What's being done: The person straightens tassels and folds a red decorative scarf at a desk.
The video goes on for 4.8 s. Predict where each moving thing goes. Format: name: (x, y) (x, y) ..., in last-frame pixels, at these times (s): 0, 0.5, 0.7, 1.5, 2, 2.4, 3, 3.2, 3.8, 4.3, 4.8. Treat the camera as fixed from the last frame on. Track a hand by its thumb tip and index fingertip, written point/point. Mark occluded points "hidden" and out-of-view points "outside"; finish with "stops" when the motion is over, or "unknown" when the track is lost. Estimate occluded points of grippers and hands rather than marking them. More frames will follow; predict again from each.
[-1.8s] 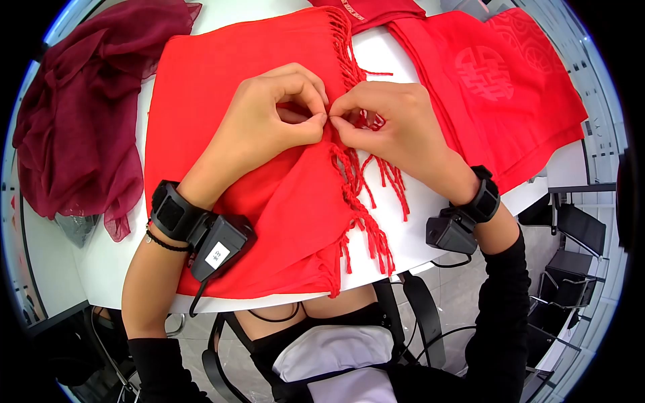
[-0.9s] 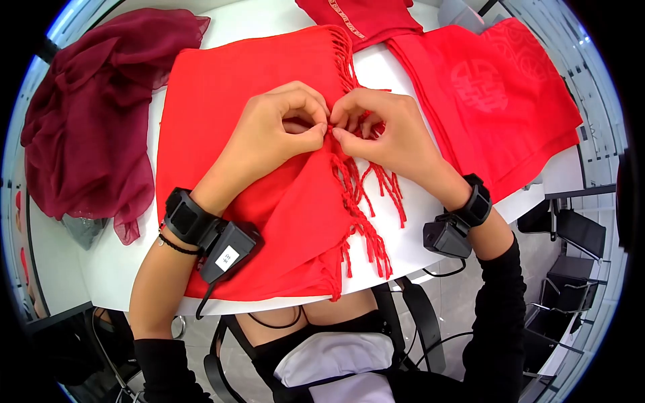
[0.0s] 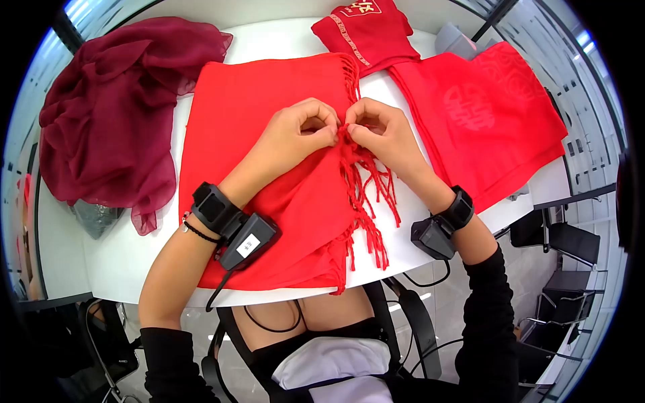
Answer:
bright red scarf with tassels: (277, 181) (281, 179) (285, 180) (293, 174) (292, 171) (293, 169) (301, 155) (309, 160) (317, 175) (302, 186) (296, 201)
left hand: (333, 132)/(334, 131) (330, 123)/(334, 120) (327, 119)/(333, 116) (325, 107)/(325, 108) (296, 73)/(298, 76) (322, 111)/(326, 115) (328, 247)/(366, 223) (332, 268)/(361, 239) (371, 339)/(403, 319) (238, 301)/(239, 288) (237, 311)/(238, 307)
right hand: (350, 128)/(351, 127) (346, 124)/(350, 122) (346, 125)/(349, 123) (341, 141)/(343, 124) (364, 122)/(359, 110) (461, 89)/(455, 121) (375, 192)/(370, 183) (382, 168)/(384, 165) (389, 115)/(393, 129) (361, 235)/(354, 212) (369, 287)/(370, 276)

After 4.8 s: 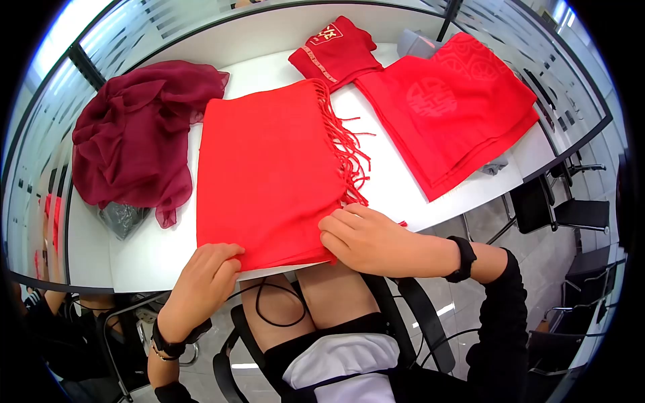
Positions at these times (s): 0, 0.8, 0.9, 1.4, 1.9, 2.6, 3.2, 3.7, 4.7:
bright red scarf with tassels: (272, 176) (270, 192) (268, 194) (267, 196) (267, 209) (276, 179) (263, 180) (273, 214) (190, 28)
left hand: (236, 276)/(235, 269) (222, 287)/(233, 266) (224, 289)/(231, 271) (224, 290)/(228, 280) (224, 298)/(227, 291) (213, 160)/(205, 159) (205, 183)/(201, 169) (255, 295)/(258, 269) (131, 21)/(126, 8)
right hand: (345, 252)/(342, 240) (340, 259)/(324, 242) (340, 262)/(325, 244) (338, 253)/(325, 236) (352, 262)/(344, 255) (309, 121)/(304, 107) (313, 205)/(308, 196) (342, 253)/(321, 220) outside

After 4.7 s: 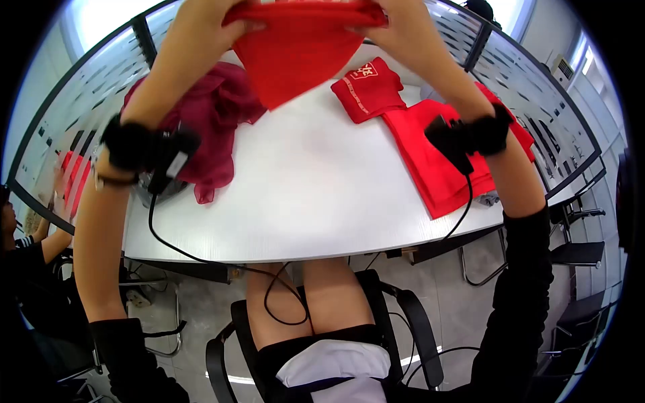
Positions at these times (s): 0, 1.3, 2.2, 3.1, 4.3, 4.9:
bright red scarf with tassels: (300, 45) (325, 197) (331, 197) (311, 229) hidden hidden
left hand: (256, 20)/(252, 8) (309, 205)/(304, 168) (316, 224)/(323, 201) (296, 252)/(299, 221) (35, 228)/(33, 226) (306, 116)/(312, 113)
right hand: (352, 26)/(358, 8) (367, 206)/(363, 187) (353, 189)/(350, 164) (336, 250)/(332, 227) (346, 187)/(343, 188) (367, 121)/(369, 115)

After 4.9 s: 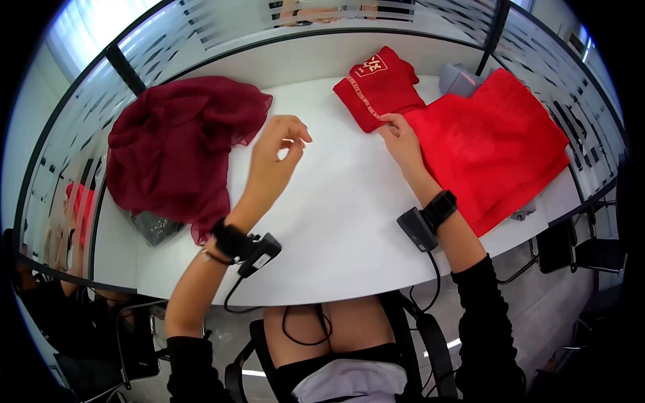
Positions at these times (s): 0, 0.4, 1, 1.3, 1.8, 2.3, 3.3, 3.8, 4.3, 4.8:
dark red scarf with gold emblem: (379, 90) (377, 88) (349, 118) (347, 119) (346, 122) (323, 119) (326, 134) (323, 139) (320, 152) (335, 177)
left hand: (297, 143)/(304, 140) (311, 155)/(317, 151) (331, 170)/(321, 147) (326, 169)/(319, 146) (306, 148)/(313, 147) (243, 137)/(246, 132) (237, 133)/(235, 122) (287, 178)/(301, 160) (232, 153)/(237, 141) (292, 182)/(320, 164)
right hand: (379, 129)/(381, 120) (385, 110)/(377, 105) (340, 166)/(337, 166) (337, 167)/(336, 156) (332, 172)/(328, 151) (389, 115)/(394, 124) (444, 94)/(448, 83) (385, 144)/(387, 126) (382, 163)/(391, 160) (379, 135)/(373, 135)

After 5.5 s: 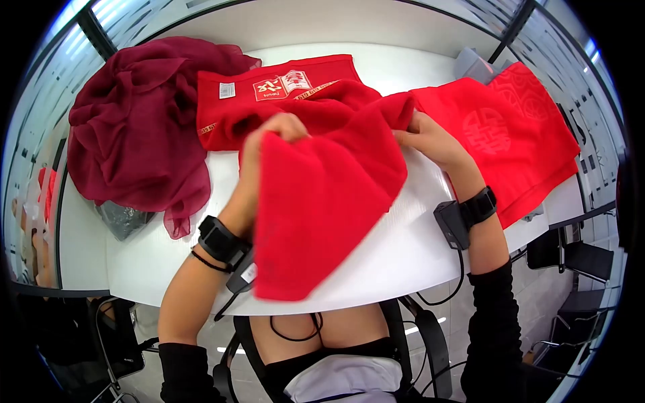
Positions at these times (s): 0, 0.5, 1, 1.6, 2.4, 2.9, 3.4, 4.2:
dark red scarf with gold emblem: (328, 161) (351, 115) (356, 112) (353, 96) (435, 377) (357, 201) (344, 196) (344, 193)
left hand: (303, 144)/(288, 150) (267, 118)/(260, 106) (327, 194)/(349, 164) (298, 136)/(299, 136) unknown
right hand: (387, 131)/(378, 117) (447, 89)/(449, 82) (444, 101)/(436, 84) (421, 125)/(412, 98) unknown

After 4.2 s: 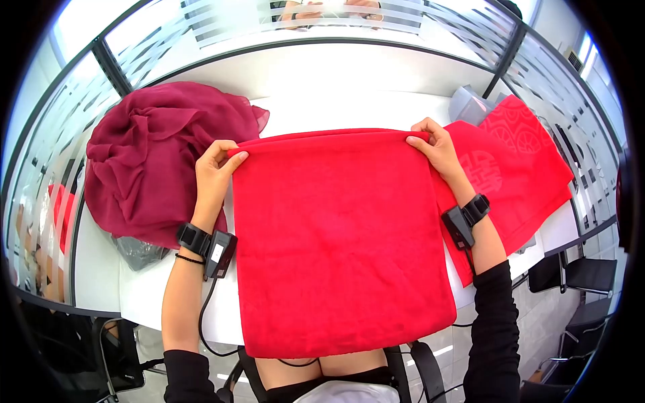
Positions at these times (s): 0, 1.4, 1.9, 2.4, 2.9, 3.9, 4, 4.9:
dark red scarf with gold emblem: (341, 242) (339, 330) (335, 269) (329, 253) (330, 266) (336, 271) (336, 271) (345, 289)
left hand: (243, 154)/(240, 152) (221, 368)/(214, 354) (229, 242)/(222, 240) (223, 237)/(214, 234) (235, 248)/(224, 241) (265, 356)/(273, 317) (262, 351)/(270, 313) (309, 280)/(309, 240)
right hand: (408, 140)/(414, 136) (473, 306)/(472, 293) (407, 207)/(412, 197) (413, 172)/(415, 161) (402, 301)/(387, 280) (419, 233)/(407, 206) (411, 266)/(396, 242) (396, 274)/(393, 225)

